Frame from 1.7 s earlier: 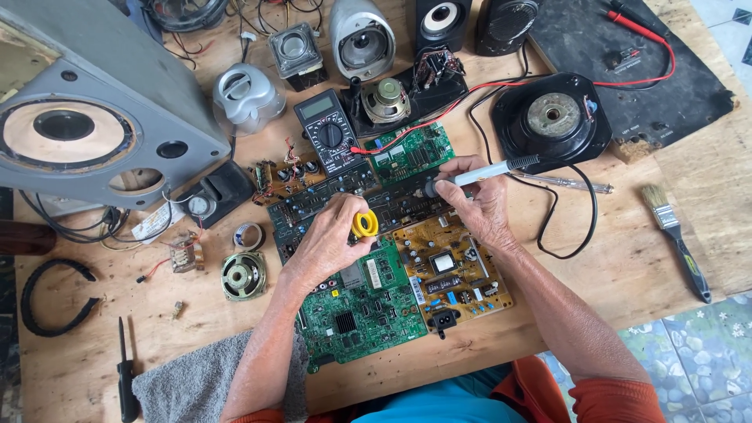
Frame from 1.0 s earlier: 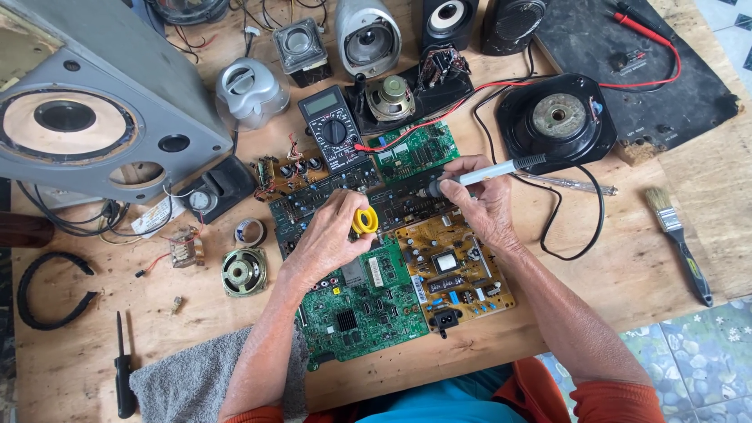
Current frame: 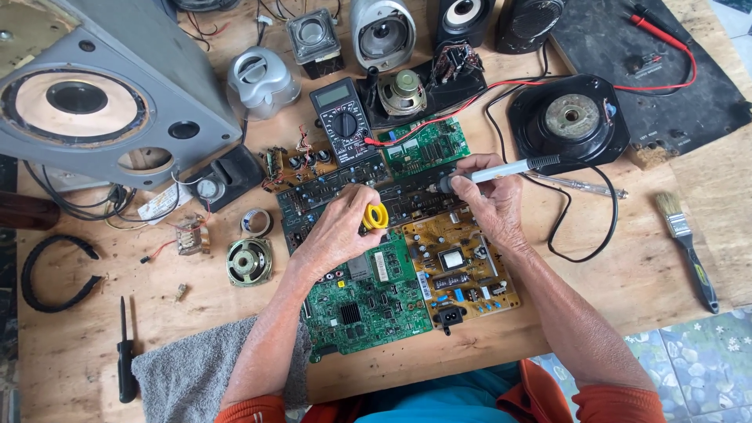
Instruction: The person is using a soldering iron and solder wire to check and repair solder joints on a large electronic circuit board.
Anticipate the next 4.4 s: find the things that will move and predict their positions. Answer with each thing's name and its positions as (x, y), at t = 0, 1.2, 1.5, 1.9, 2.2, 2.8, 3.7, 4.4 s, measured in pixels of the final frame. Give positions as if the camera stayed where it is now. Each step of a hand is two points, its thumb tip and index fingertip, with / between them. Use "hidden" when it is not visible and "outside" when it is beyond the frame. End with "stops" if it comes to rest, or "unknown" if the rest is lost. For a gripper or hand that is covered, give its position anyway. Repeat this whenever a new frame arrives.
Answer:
grey soldering iron: (491, 174) (499, 173) (495, 177) (487, 180) (498, 183) (506, 175) (497, 176) (491, 182)
left hand: (376, 232)/(375, 206) (388, 225)/(381, 202) (390, 227)/(382, 204) (390, 228)/(379, 204) (392, 231)/(380, 206) (391, 227)/(379, 205) (390, 233)/(386, 206) (389, 236)/(387, 209)
right hand: (453, 177)/(459, 167) (460, 173)/(467, 162) (455, 179)/(462, 168) (449, 182)/(455, 170) (457, 180)/(466, 169) (466, 172)/(474, 162) (456, 177)/(465, 163) (451, 182)/(459, 172)

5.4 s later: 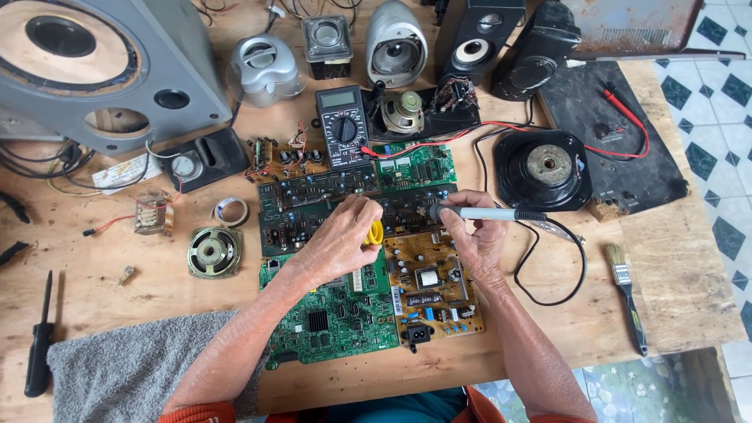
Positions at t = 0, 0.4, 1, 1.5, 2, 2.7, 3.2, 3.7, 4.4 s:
grey soldering iron: (479, 214) (486, 210) (482, 206) (485, 205) (483, 205) (477, 224) (462, 230) (461, 227) (487, 247)
right hand: (441, 206)/(451, 198) (444, 204)/(453, 196) (445, 204)/(452, 195) (449, 201)/(455, 193) (446, 202)/(454, 193) (444, 210)/(451, 201) (428, 219)/(435, 209) (429, 216)/(435, 207) (460, 228)/(452, 221)

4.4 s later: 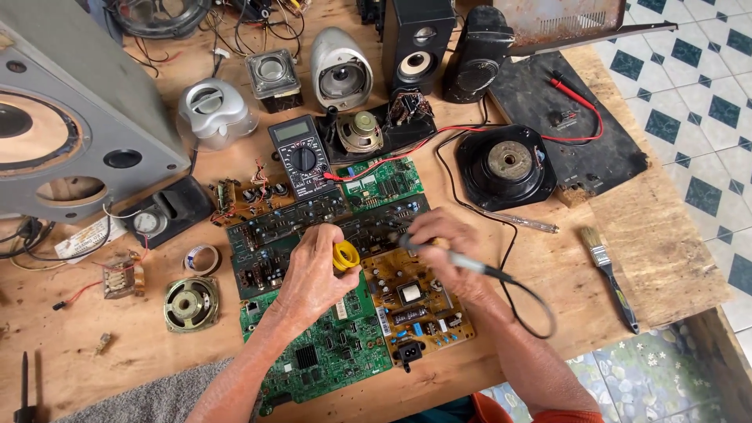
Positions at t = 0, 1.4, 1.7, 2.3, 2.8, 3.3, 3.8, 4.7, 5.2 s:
grey soldering iron: (454, 258) (462, 278) (463, 280) (450, 289) (459, 284) (452, 282) (453, 281) (439, 300) (430, 312)
yellow solder wire spool: (344, 255) (376, 285) (375, 286) (376, 299) (369, 285) (368, 281) (370, 279) (372, 272) (377, 270)
left hand: (355, 271)/(338, 242) (386, 307)/(361, 273) (385, 309)/(360, 275) (383, 324)/(366, 283) (381, 308)/(360, 272) (377, 304)/(357, 271) (378, 302)/(359, 270) (384, 290)/(364, 261) (387, 287)/(373, 259)
right hand: (424, 243)/(417, 237) (416, 257)/(416, 255) (417, 260)/(415, 259) (398, 291)/(399, 252) (409, 260)/(407, 257) (410, 253)/(411, 254) (413, 252)/(415, 253) (393, 289)/(393, 260) (391, 284)/(385, 269)

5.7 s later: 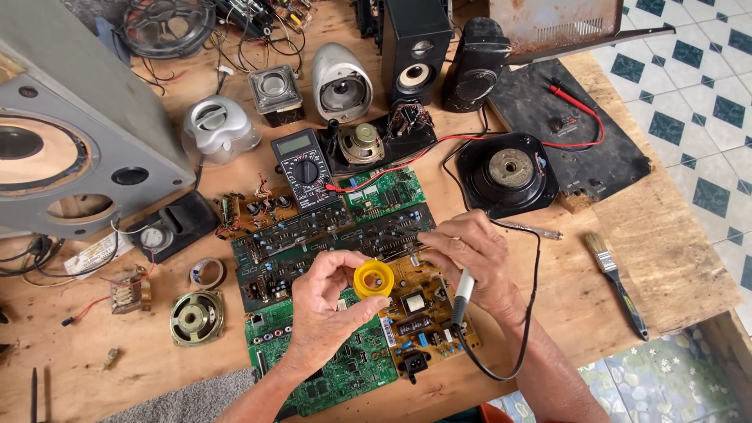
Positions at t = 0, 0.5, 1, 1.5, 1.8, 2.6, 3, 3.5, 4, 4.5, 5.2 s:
grey soldering iron: (466, 280) (448, 284) (465, 283) (562, 198) (518, 132) (470, 119) (461, 125) (465, 125) (453, 130) (449, 132) (448, 134)
yellow solder wire spool: (374, 280) (374, 282) (362, 278) (353, 234) (373, 152) (386, 132) (384, 135) (392, 132) (388, 134) (387, 135) (382, 137)
left hand: (387, 301)/(366, 268) (380, 300)/(366, 270) (364, 294)/(359, 264) (366, 250)/(347, 221) (389, 162)/(364, 136) (397, 151)/(384, 121) (393, 154)/(380, 127) (395, 149)/(394, 119) (391, 152)/(388, 124) (394, 152)/(385, 124) (391, 155)/(379, 128)
right hand: (418, 253)/(421, 236) (419, 259)/(415, 255) (426, 259)/(428, 251) (549, 169)/(512, 173) (481, 131)/(481, 113) (437, 113)/(443, 103) (431, 118)/(435, 107) (436, 118)/(442, 106) (421, 123)/(426, 108) stops

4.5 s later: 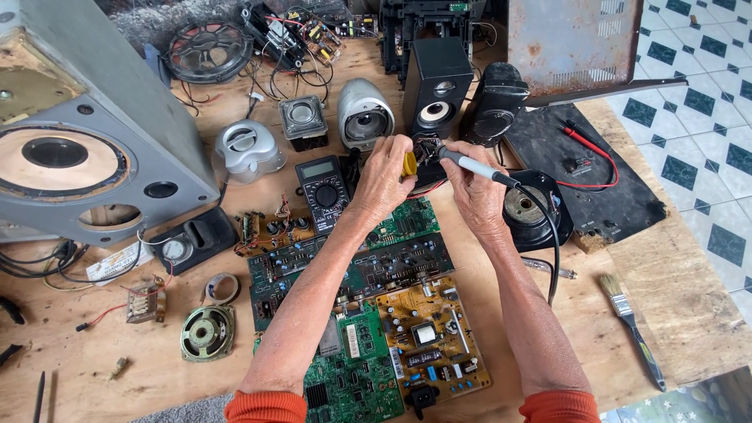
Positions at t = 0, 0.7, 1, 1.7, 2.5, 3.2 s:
grey soldering iron: (471, 166) (471, 167) (468, 167) (464, 167) (458, 170) (488, 162)

